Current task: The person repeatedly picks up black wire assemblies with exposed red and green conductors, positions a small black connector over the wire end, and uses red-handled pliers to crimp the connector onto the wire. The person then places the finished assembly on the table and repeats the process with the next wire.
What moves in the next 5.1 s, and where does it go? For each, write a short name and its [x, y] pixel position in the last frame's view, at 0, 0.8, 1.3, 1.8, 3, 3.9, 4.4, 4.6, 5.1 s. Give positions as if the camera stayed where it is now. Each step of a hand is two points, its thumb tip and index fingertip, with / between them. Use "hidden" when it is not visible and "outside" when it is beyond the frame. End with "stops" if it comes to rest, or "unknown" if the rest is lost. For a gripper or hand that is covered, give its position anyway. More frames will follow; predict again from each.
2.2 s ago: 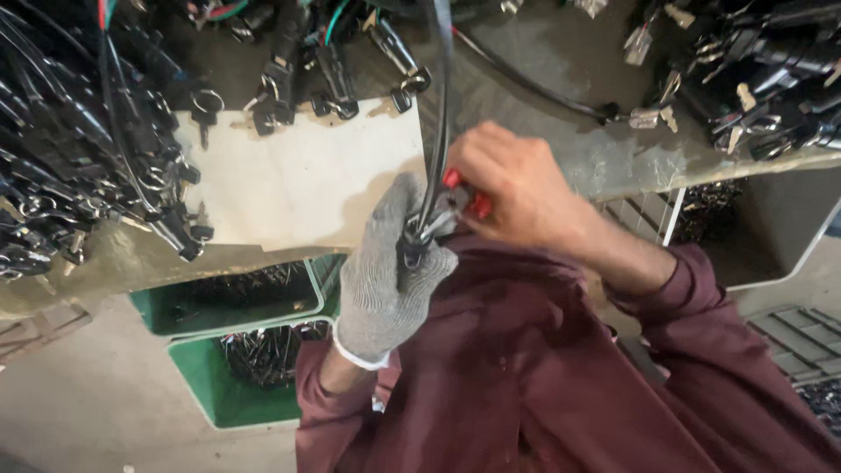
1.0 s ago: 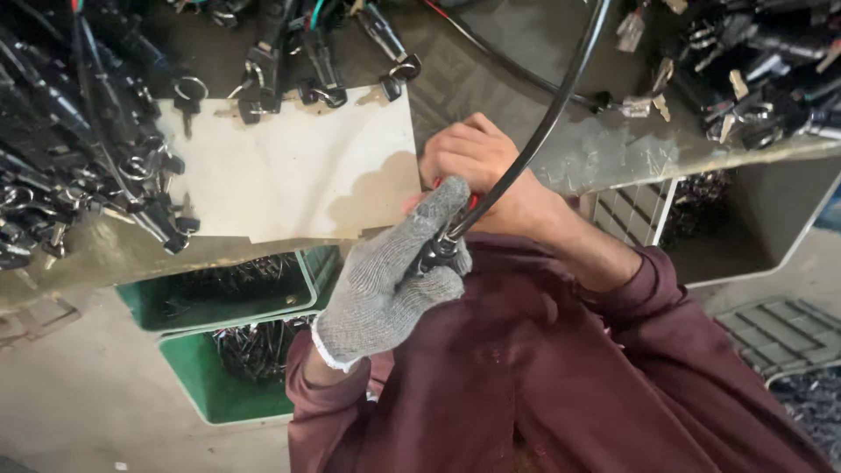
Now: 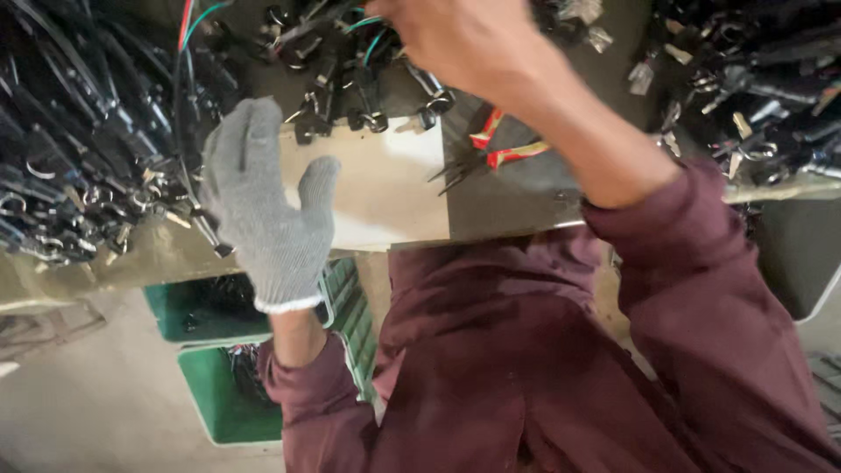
black wire assembly with key switch: hidden [328, 343] [350, 274] [568, 273] [361, 253] [333, 193] [346, 329] [349, 146] [364, 120]
left hand: [318, 165]/[254, 116] [442, 245]/[439, 237] [392, 286]/[408, 276] [580, 324]/[539, 258] [459, 226]/[447, 209] [456, 238]/[445, 219] [466, 295]/[474, 264] [456, 235]/[463, 229] [398, 219]/[406, 197]

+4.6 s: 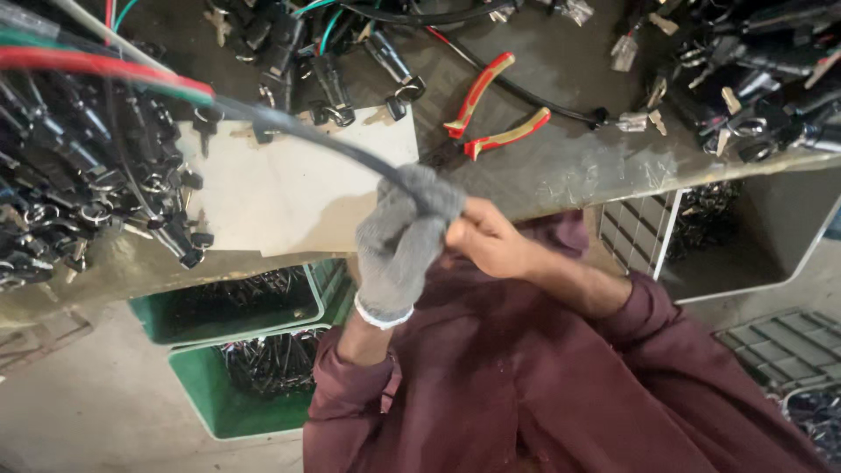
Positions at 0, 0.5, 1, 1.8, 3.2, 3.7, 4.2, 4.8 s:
red-handled pliers: [474, 130] [468, 147] [454, 209] [461, 212] [477, 218] [452, 202] [481, 128] [481, 128]
black wire assembly with key switch: [315, 137] [328, 108] [481, 149] [481, 141] [496, 137] [478, 116] hidden hidden
left hand: [436, 228]/[444, 221] [373, 214]/[381, 190] [429, 288]/[413, 209] [462, 261]/[395, 207] [452, 263]/[409, 205] [419, 224]/[374, 178] [300, 163]/[211, 111] [452, 287]/[441, 250]
right hand: [452, 230]/[433, 224] [469, 183]/[472, 120] [445, 210]/[448, 188] [431, 216]/[449, 186] [443, 220]/[462, 197] [442, 207]/[450, 167] unknown

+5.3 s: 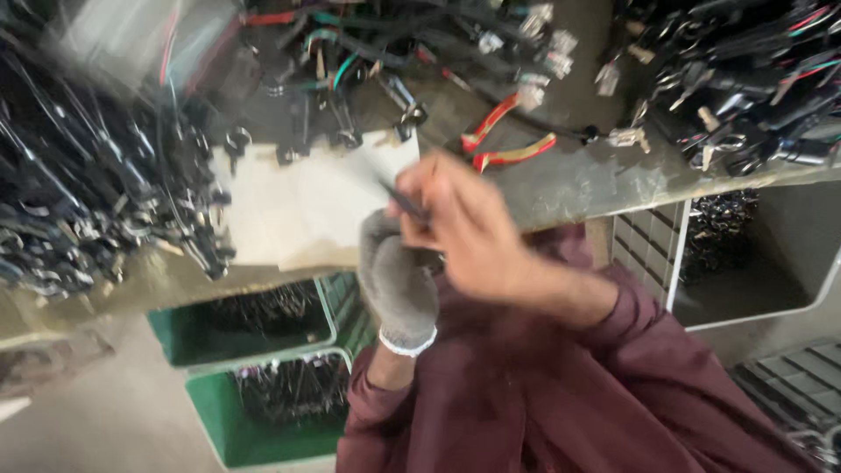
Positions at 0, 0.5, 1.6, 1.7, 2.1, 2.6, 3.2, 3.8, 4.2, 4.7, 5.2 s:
red-handled pliers: [489, 146] [489, 146] [489, 146] [489, 146] [489, 146] [489, 146] [489, 146] [489, 146] [489, 146] [476, 159] [450, 221]
black wire assembly with key switch: [394, 194] [371, 284] [379, 178] [342, 209] [354, 236] [323, 238] [323, 231] [324, 218] [344, 242] [322, 152] [442, 151]
left hand: [411, 245]/[405, 231] [282, 280]/[313, 212] [394, 233]/[416, 233] [403, 220]/[402, 217] [407, 231]/[398, 214] [445, 243]/[422, 215] [439, 238]/[428, 209] [450, 256]/[449, 225] [442, 267]/[445, 255] [373, 222]/[386, 218] [408, 255]/[431, 237]
right hand: [429, 190]/[405, 204] [418, 301]/[427, 277] [428, 184]/[408, 146] [434, 242]/[422, 185] [459, 214]/[453, 184] [458, 235]/[443, 203] [450, 226]/[435, 214] [449, 240]/[439, 243] [448, 278]/[441, 283] [466, 215]/[468, 147] [452, 232]/[433, 202]

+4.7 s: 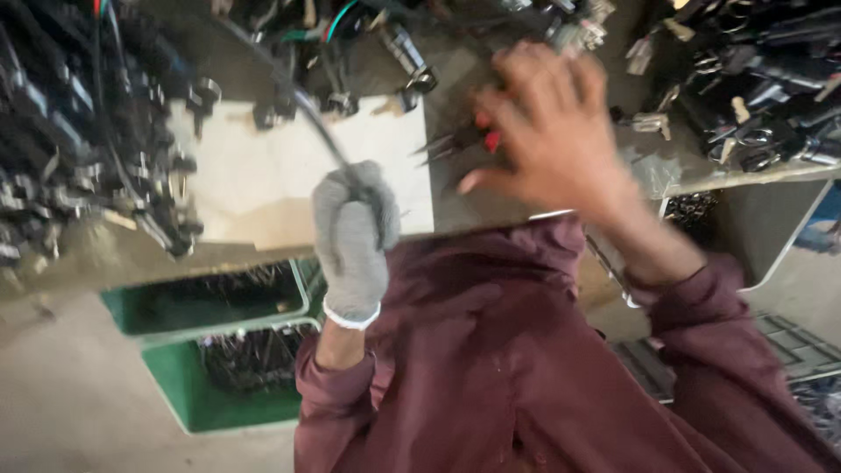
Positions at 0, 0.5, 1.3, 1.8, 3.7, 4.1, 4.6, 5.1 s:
red-handled pliers: [489, 133] [464, 203] [456, 213] [458, 226] [474, 119] stops
black wire assembly with key switch: [309, 112] [450, 120] [392, 135] [438, 132] hidden hidden hidden hidden
black wire assembly with key switch: hidden hidden hidden hidden hidden [436, 89] [338, 345] [336, 234]
left hand: [366, 195]/[379, 191] [407, 236]/[431, 216] [440, 245]/[380, 199] [425, 234]/[378, 194] [348, 157]/[289, 97] [436, 235]/[419, 194] [385, 233]/[371, 202] [382, 236]/[366, 211]
right hand: [467, 192]/[476, 117] [455, 212]/[438, 179] [449, 222]/[460, 191] [455, 240]/[459, 207] outside [447, 101]/[472, 72] [413, 354]/[395, 344] [404, 253]/[393, 205]

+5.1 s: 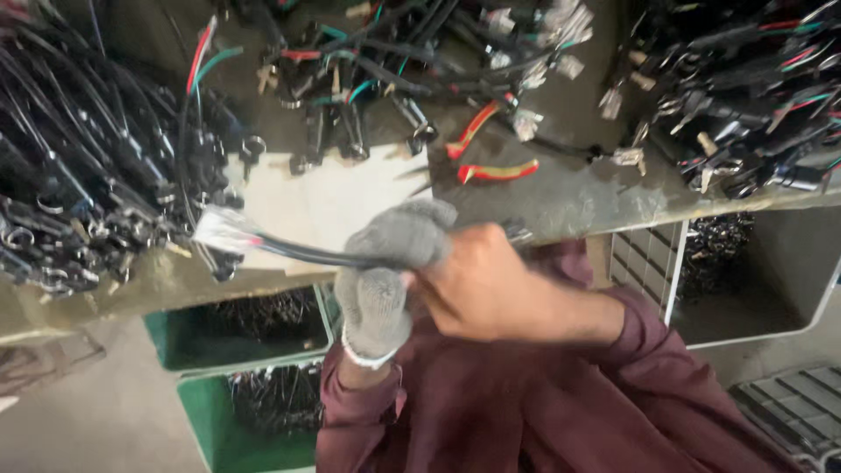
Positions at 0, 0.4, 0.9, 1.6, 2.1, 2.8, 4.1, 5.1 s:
red-handled pliers: [470, 158] [470, 158] [470, 158] [470, 158] [482, 173] [493, 225] [485, 227] [503, 134]
black wire assembly with key switch: [355, 260] [553, 301] [375, 169] [345, 271] [295, 236] [300, 278] [383, 186] [353, 205]
left hand: [395, 263]/[381, 242] [520, 335]/[536, 312] [379, 224]/[403, 188] [448, 259]/[421, 223] [371, 251]/[389, 233] [397, 244]/[424, 233] [407, 249]/[473, 253] [447, 270]/[440, 231]
right hand: [412, 277]/[402, 234] [628, 224]/[618, 275] [418, 240]/[433, 148] [449, 243]/[439, 208] [470, 203]/[492, 155] [469, 200]/[528, 202] [457, 189]/[529, 185] [436, 272]/[445, 211]

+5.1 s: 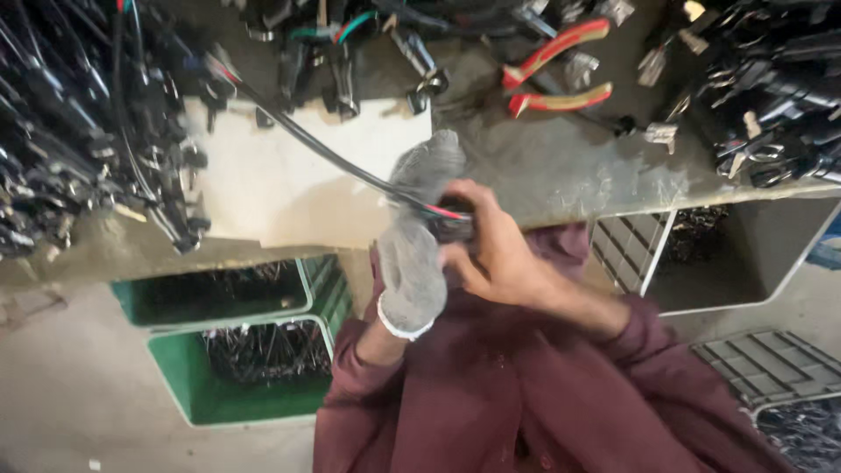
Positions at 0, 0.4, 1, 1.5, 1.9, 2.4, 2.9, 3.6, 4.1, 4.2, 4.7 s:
red-handled pliers: [528, 87] [528, 87] [528, 87] [528, 87] [528, 87] [528, 87] [528, 87] [603, 111] [475, 216] [472, 207] [471, 218]
black wire assembly with key switch: [342, 164] [314, 216] [308, 243] [320, 238] [303, 225] [309, 210] [322, 131] [439, 104] [482, 123] [491, 124] [473, 130]
left hand: [447, 244]/[441, 198] [402, 217]/[392, 201] [451, 219]/[424, 201] [450, 226]/[428, 205] [434, 231]/[411, 191] [449, 241]/[459, 212] [455, 227]/[458, 205] [418, 226]/[438, 199] [403, 250]/[403, 184] [408, 247]/[403, 181] [454, 257]/[391, 198]
right hand: [435, 245]/[448, 177] [474, 217]/[469, 183] [454, 227]/[453, 183] [464, 223]/[460, 189] [446, 234]/[441, 199] [460, 231]/[465, 234] [455, 222]/[452, 186] [540, 154]/[532, 116] [438, 205]/[459, 178] [450, 199]/[465, 177] [460, 228]/[463, 183]

